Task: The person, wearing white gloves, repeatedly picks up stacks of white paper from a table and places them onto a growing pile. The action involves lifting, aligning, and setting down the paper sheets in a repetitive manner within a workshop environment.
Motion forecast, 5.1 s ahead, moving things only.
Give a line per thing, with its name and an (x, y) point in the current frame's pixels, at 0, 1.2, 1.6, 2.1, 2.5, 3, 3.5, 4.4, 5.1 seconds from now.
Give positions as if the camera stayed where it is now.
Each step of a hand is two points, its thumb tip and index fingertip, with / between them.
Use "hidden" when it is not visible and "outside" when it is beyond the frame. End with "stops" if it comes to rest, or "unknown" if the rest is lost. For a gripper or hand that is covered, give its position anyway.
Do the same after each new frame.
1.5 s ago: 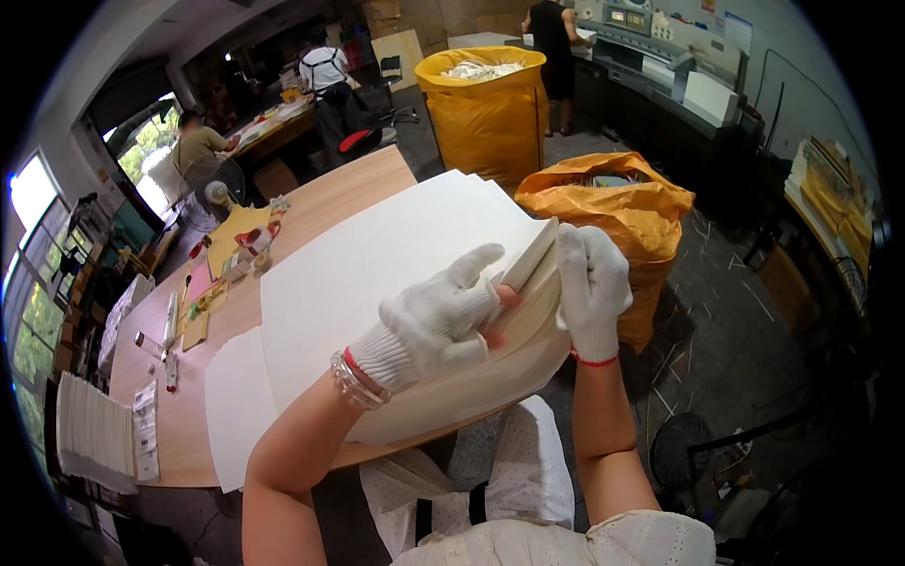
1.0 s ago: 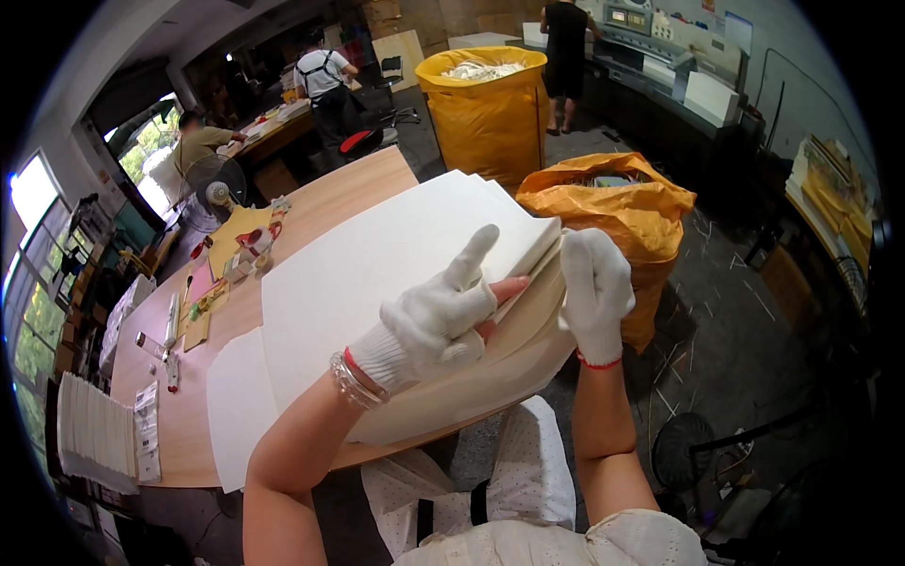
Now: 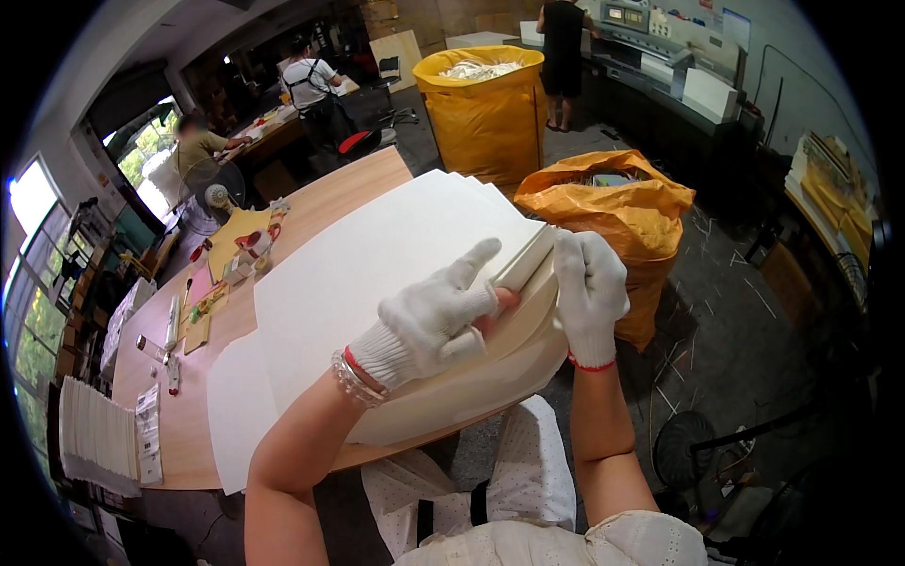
left hand: (467, 338)/(509, 308) (476, 340)/(500, 320) (476, 338)/(501, 309) (483, 324)/(501, 309) (493, 343)/(492, 310) (465, 325)/(507, 310) (478, 334)/(501, 310) (464, 333)/(502, 311) (464, 335)/(503, 319)

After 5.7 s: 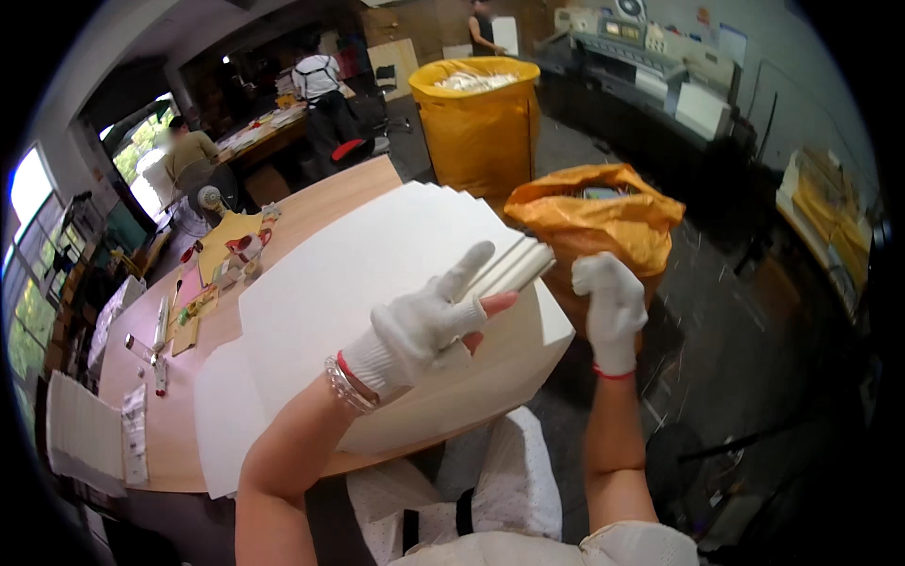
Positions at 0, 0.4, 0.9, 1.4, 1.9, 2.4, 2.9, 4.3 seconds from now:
bundle of white paper sheets: (389, 294) (394, 293) (373, 257) (305, 359) (205, 380) (241, 409) (244, 399) (244, 399)
left hand: (462, 343)/(503, 284) (486, 349)/(466, 245) (260, 323)/(246, 296) (256, 448)/(253, 423) (228, 466)/(225, 458) (251, 458)/(251, 458) (252, 455)/(214, 431) (469, 363)/(462, 322)
right hand: (590, 260)/(575, 270) (488, 205)/(484, 235) (520, 229)/(508, 206) (518, 206)/(509, 219) (518, 205)/(513, 215) (518, 210)/(514, 218) (524, 211)/(512, 216) (538, 272)/(536, 259)

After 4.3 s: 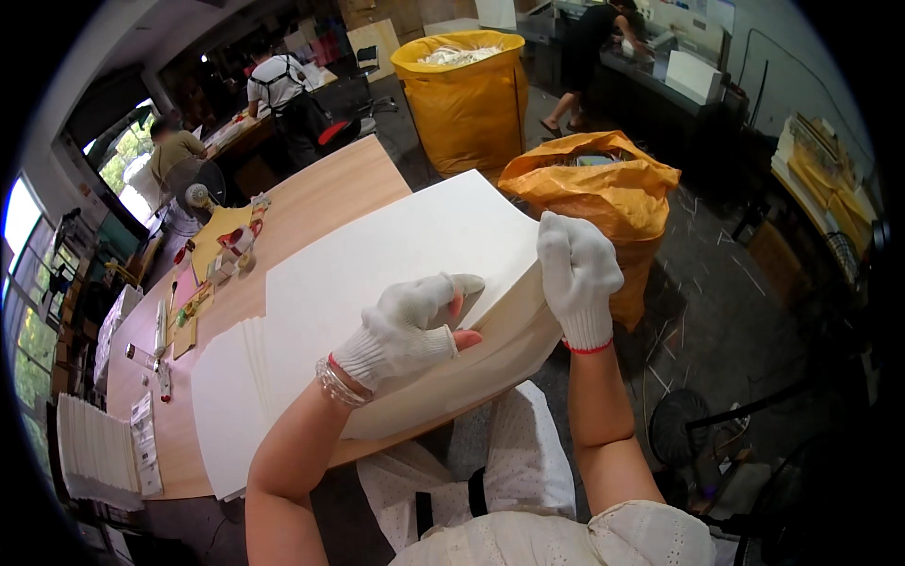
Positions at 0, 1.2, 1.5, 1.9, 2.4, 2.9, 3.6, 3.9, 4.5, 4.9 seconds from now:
left hand: (476, 339)/(465, 296) (467, 332)/(487, 288) (467, 347)/(488, 301) (465, 334)/(481, 302) (477, 330)/(473, 303) (468, 339)/(493, 301) (455, 329)/(494, 284) (461, 332)/(496, 292) (468, 334)/(490, 297) (475, 330)/(483, 302)
right hand: (541, 239)/(539, 226) (542, 229)/(545, 230) (545, 227)/(547, 228) (540, 230)/(547, 236) (544, 228)/(543, 237) (537, 228)/(539, 233) (539, 227)/(541, 243) (538, 227)/(547, 252) stops

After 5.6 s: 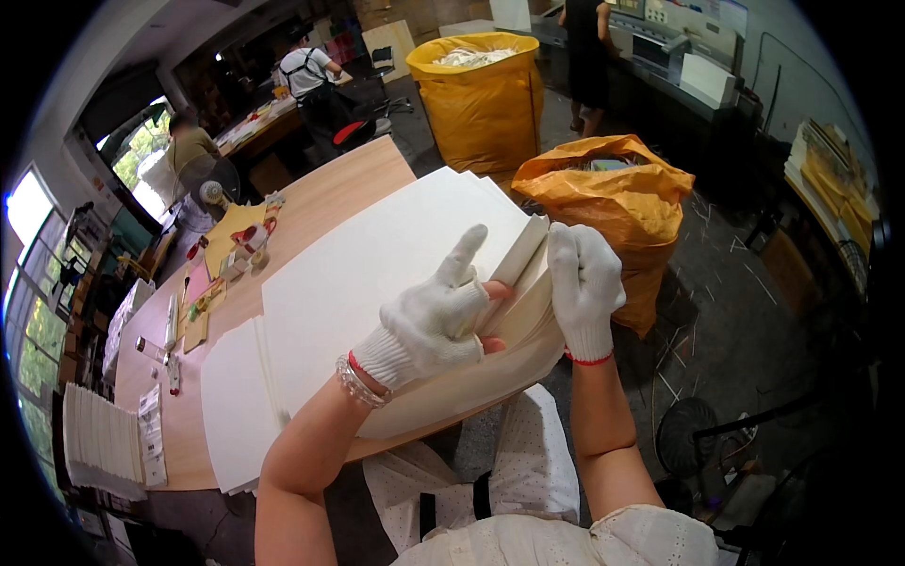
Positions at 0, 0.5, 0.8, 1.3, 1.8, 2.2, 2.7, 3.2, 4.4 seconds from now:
left hand: (466, 326)/(506, 282) (479, 335)/(511, 298) (471, 325)/(509, 295) (477, 331)/(505, 298) (482, 320)/(506, 297) (494, 336)/(497, 302) (475, 324)/(508, 296) (471, 325)/(509, 295) (477, 329)/(498, 313)

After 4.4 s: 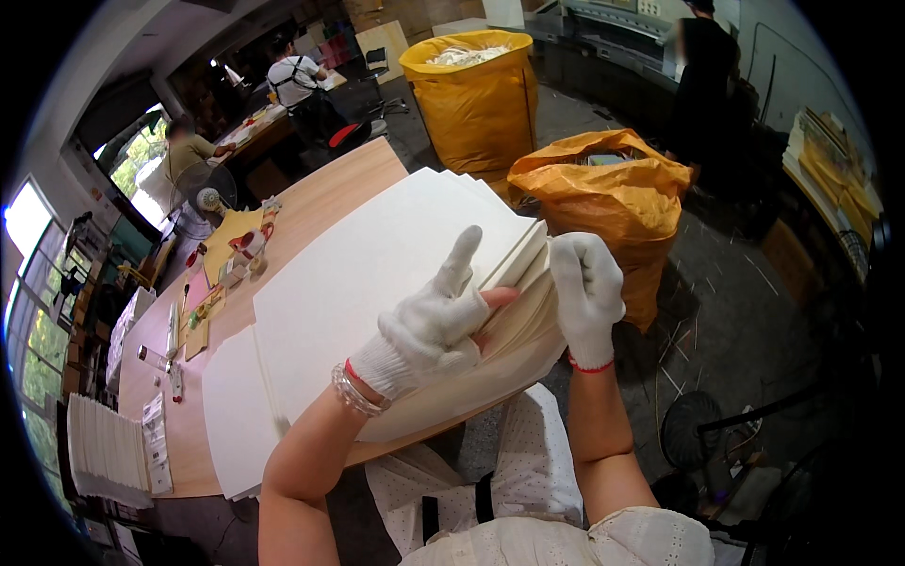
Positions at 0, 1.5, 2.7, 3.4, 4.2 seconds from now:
left hand: (470, 332)/(491, 316) (486, 347)/(483, 309) (464, 334)/(498, 307) (458, 332)/(497, 317) (490, 334)/(480, 238)
right hand: (553, 245)/(555, 255) (553, 250)/(556, 253) (547, 248)/(557, 270) (552, 245)/(563, 272) (549, 186)/(526, 241)

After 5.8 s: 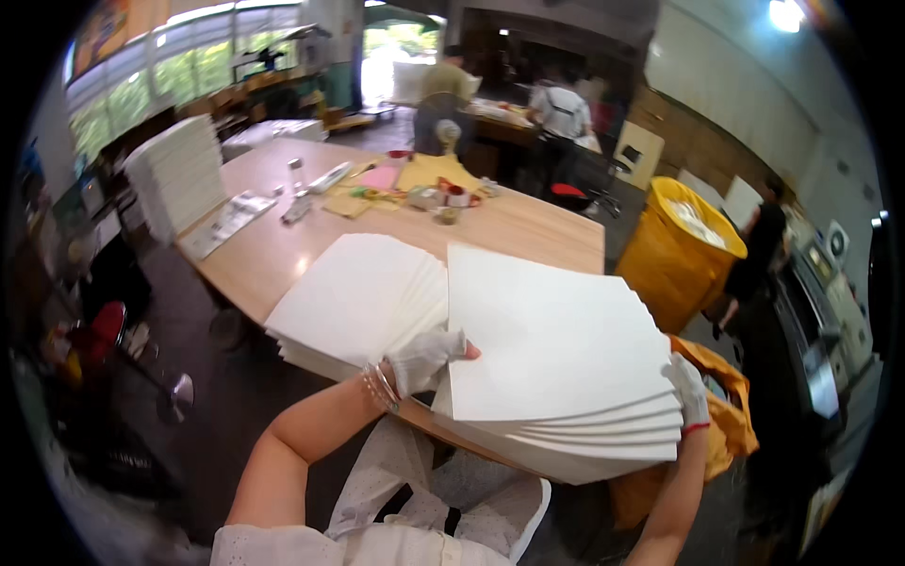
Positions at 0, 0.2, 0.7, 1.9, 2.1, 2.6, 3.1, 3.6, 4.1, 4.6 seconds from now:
bundle of white paper sheets: (554, 344) (477, 342) (345, 250) (360, 292) stops
left hand: (461, 345)/(471, 332) (389, 390)/(394, 362) (306, 331)/(305, 323) (524, 393)/(548, 374) (583, 415)/(593, 412) (587, 419)/(593, 416) (584, 427)/(591, 401) (591, 426)/(624, 405) (586, 421)/(624, 410) (586, 427)/(618, 411)
right hand: (670, 355)/(658, 356) (679, 351)/(664, 359) (679, 352)/(667, 360) (698, 386)/(686, 375) (665, 436)/(661, 432) (657, 387)/(661, 401) (670, 403)/(681, 388) (665, 404)/(678, 390) (667, 402)/(680, 388) (669, 398)/(682, 391)

